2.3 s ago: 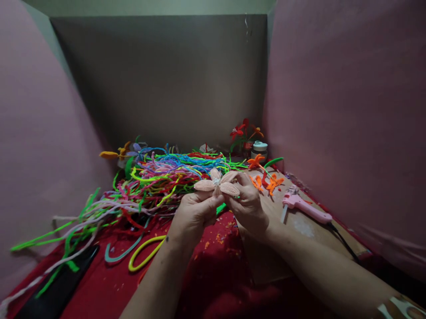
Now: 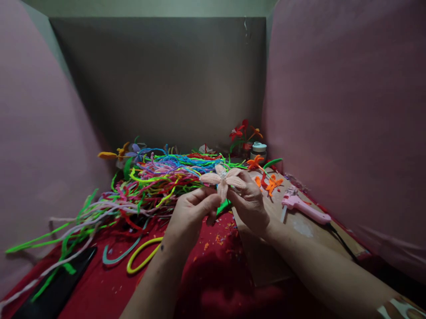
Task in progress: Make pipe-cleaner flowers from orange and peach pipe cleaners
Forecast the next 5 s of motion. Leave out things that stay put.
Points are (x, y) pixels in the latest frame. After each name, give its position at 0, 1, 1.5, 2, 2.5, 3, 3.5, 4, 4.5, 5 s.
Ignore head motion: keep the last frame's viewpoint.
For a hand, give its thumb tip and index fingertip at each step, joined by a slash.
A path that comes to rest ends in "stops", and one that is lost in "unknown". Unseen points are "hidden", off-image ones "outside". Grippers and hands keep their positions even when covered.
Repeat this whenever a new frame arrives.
peach pipe-cleaner flower: (223, 180) (223, 181) (219, 189) (222, 193) (231, 171) (229, 177) (223, 176) stops
left hand: (220, 195)/(222, 201) (208, 188)/(208, 189) (205, 189)/(212, 199) (207, 193)/(206, 208) (228, 199)/(220, 187) (222, 197)/(224, 200) (224, 190)/(222, 196) (223, 189)/(222, 192) (227, 194)/(224, 193) (219, 192)/(221, 196)
right hand: (225, 187)/(223, 189) (226, 188)/(226, 191) (223, 197)/(222, 204) (221, 202)/(221, 206) (228, 181)/(228, 178) (223, 185)/(220, 181) (220, 187)/(216, 181) (222, 187)/(220, 186) (222, 186)/(218, 185) (219, 188)/(212, 182)

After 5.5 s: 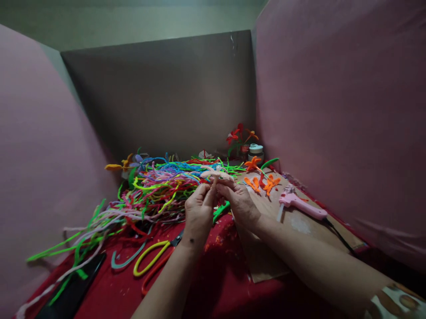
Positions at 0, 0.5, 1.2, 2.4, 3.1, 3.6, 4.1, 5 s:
peach pipe-cleaner flower: (217, 176) (220, 176) (219, 180) (205, 219) (197, 233) (211, 233) (214, 224) (207, 219)
left hand: (220, 187)/(218, 198) (216, 190)/(219, 197) (214, 197)/(216, 194) (208, 195)/(208, 198) (195, 205)/(195, 220) (194, 228)/(195, 242) (196, 221)/(202, 234) (197, 209)/(186, 218)
right hand: (217, 186)/(212, 183) (218, 186)/(216, 186) (220, 187)/(219, 193) (213, 214)/(206, 218) (206, 224)/(203, 232) (213, 239)/(205, 247) (221, 231)/(219, 238) (209, 224)/(205, 230)

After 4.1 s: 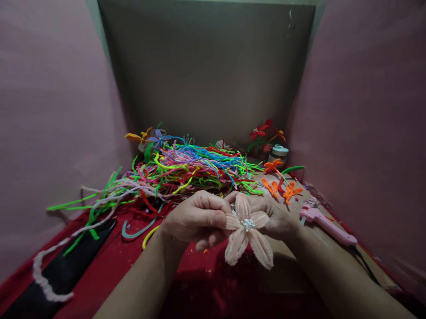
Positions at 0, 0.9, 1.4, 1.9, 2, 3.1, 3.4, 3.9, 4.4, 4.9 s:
peach pipe-cleaner flower: (247, 226) (233, 215) (235, 208) (241, 189) (241, 189) (245, 176) (244, 176) (241, 176) (250, 164) (246, 171)
left hand: (229, 218)/(230, 232) (222, 202)/(208, 208) (218, 178)/(207, 201) (234, 195)/(232, 197) (238, 200)/(239, 197) (245, 195)/(241, 202) (245, 191)/(239, 201) (240, 190)/(235, 198) (241, 174)/(240, 179) (235, 187)/(235, 188)
right hand: (260, 238)/(246, 240) (236, 222)/(230, 227) (237, 215)/(227, 214) (241, 196)/(239, 204) (241, 194)/(240, 200) (241, 185)/(232, 180) (240, 187)/(237, 189) (238, 185)/(233, 189) (245, 168)/(241, 167) (242, 178)/(239, 178)

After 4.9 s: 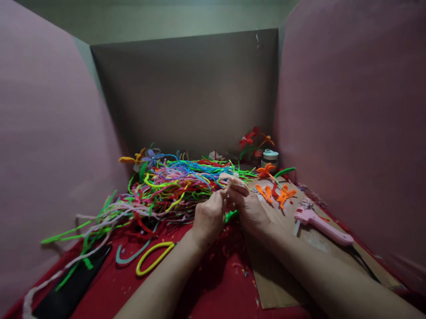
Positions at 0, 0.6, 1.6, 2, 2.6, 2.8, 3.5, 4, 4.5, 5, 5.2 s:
left hand: (225, 199)/(226, 199) (224, 196)/(226, 204) (229, 195)/(230, 201) (230, 202)/(227, 189) (223, 199)/(226, 202) (224, 196)/(226, 202) (229, 191)/(226, 200) (229, 193)/(232, 197) (226, 199)/(228, 206) (228, 195)/(230, 203) (231, 193)/(231, 201)
right hand: (228, 189)/(227, 190) (224, 194)/(222, 185) (229, 190)/(225, 194) (230, 188)/(228, 183) (225, 192)/(221, 190) (225, 192)/(221, 182) (227, 190)/(222, 184) (229, 189)/(226, 182) (227, 192)/(224, 189) (225, 190)/(222, 178) (227, 188)/(223, 177)

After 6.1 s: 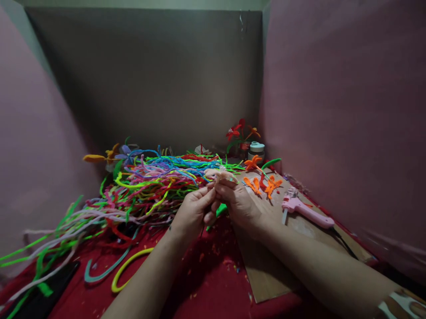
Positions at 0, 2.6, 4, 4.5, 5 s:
left hand: (218, 188)/(220, 198) (230, 212)/(232, 213) (216, 193)/(220, 195) (220, 186)/(217, 196) (215, 192)/(216, 199)

